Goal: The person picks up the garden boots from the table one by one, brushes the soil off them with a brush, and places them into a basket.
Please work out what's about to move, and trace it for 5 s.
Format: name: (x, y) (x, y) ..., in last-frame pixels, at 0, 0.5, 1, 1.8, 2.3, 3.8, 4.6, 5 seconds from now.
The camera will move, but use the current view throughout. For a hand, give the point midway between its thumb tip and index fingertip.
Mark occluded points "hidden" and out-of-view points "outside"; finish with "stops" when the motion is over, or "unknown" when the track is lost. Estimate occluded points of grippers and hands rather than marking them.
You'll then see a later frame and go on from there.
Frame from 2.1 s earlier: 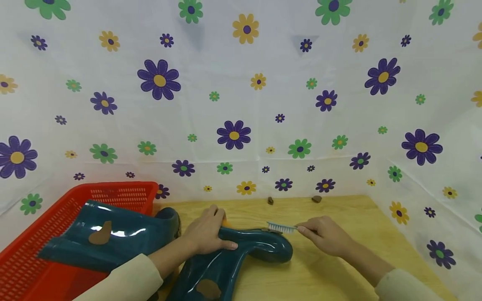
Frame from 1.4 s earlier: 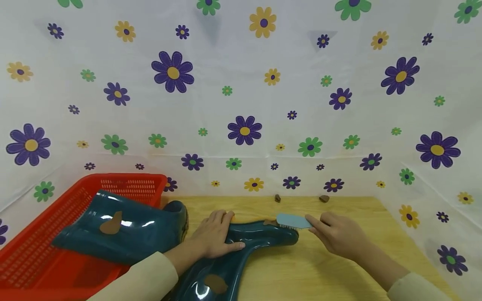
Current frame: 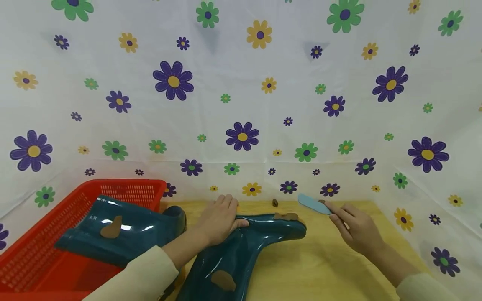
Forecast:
light blue scrub brush: (315, 204) (315, 222) (304, 227) (288, 225) (288, 226) (284, 233) (313, 209) (317, 214)
small brown soil clump: (286, 217) (284, 228) (280, 228) hidden hidden hidden (276, 180) (256, 202)
left hand: (234, 211) (239, 223) stops
right hand: (315, 207) (314, 223) (304, 226) (291, 221) (289, 224) (287, 228) (313, 211) (318, 213)

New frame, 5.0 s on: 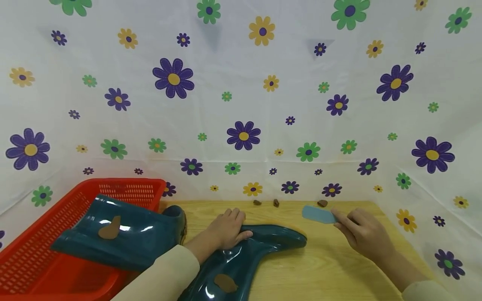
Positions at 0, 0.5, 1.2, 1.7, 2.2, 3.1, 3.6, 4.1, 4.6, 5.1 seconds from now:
dark teal rubber boot: (238, 259) (239, 260) (255, 258) (268, 256) (262, 256) (266, 258) (268, 259) stops
light blue scrub brush: (319, 215) (312, 218) (327, 207) (313, 218) (279, 265) (294, 266) (293, 278) (297, 294) (274, 295) (288, 294)
larger brown soil clump: (226, 283) (226, 282) (242, 281) (255, 279) (255, 278) (263, 289) (267, 296) (267, 296) (265, 296) (263, 296)
right hand: (320, 213) (314, 217) (328, 209) (315, 217) (284, 253) (295, 260) (294, 272) (299, 281) (278, 281) (288, 282)

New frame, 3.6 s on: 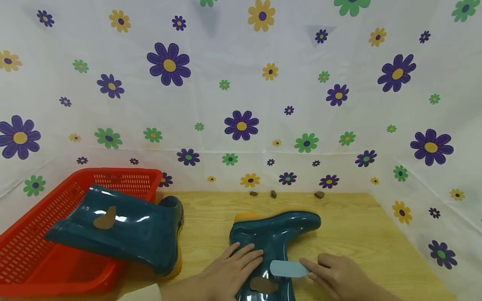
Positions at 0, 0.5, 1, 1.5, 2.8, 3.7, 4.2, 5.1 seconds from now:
light blue scrub brush: (289, 268) (293, 284) (270, 285) (284, 284) (281, 285) (266, 281) (257, 281) (280, 223)
left hand: (252, 271) (251, 272) (252, 272) (252, 274) (252, 272) (253, 270) (253, 271) (242, 256)
right hand: (291, 262) (294, 271) (275, 271) (284, 272) (281, 272) (271, 268) (261, 272) (283, 222)

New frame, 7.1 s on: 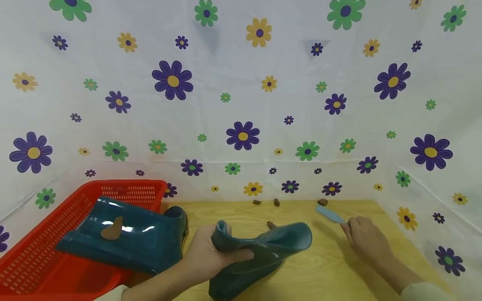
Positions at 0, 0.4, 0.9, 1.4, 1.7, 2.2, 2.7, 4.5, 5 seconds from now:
dark teal rubber boot: (252, 259) (240, 250) (239, 235) (231, 248) (226, 245) (199, 201) (123, 156) (26, 259) (111, 250)
light blue scrub brush: (330, 215) (329, 223) (329, 226) (327, 227) (325, 227) (324, 228) stops
left hand: (236, 244) (231, 211) (230, 199) (224, 206) (222, 202) (180, 155) (88, 101) (70, 192) (97, 212)
right hand: (332, 224) (331, 228) (330, 231) (328, 230) (327, 232) (323, 230) stops

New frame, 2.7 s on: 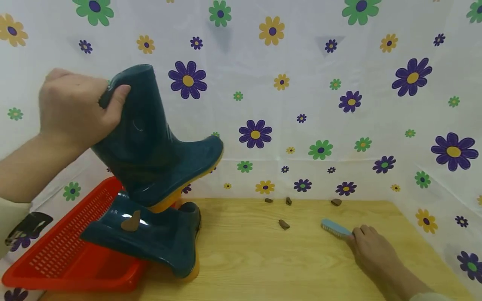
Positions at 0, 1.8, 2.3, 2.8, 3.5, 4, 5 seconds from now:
dark teal rubber boot: (151, 149) (60, 242) (132, 239) stops
dark teal rubber boot: (148, 233) (148, 233) (153, 234) (160, 225) (226, 243) (246, 278) hidden
left hand: (111, 101) (94, 186) (117, 205) (142, 184) (220, 190) (253, 240) unknown

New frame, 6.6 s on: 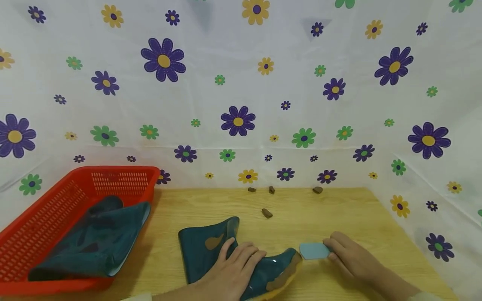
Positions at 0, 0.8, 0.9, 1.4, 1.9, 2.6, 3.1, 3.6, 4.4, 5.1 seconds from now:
light blue scrub brush: (315, 251) (312, 240) (311, 241) (305, 244) (297, 255) (296, 259) (298, 253) (295, 252) (269, 286) (286, 252)
right hand: (312, 244) (308, 235) (308, 236) (302, 237) (295, 246) (295, 247) (298, 245) (294, 245) (274, 274) (291, 247)

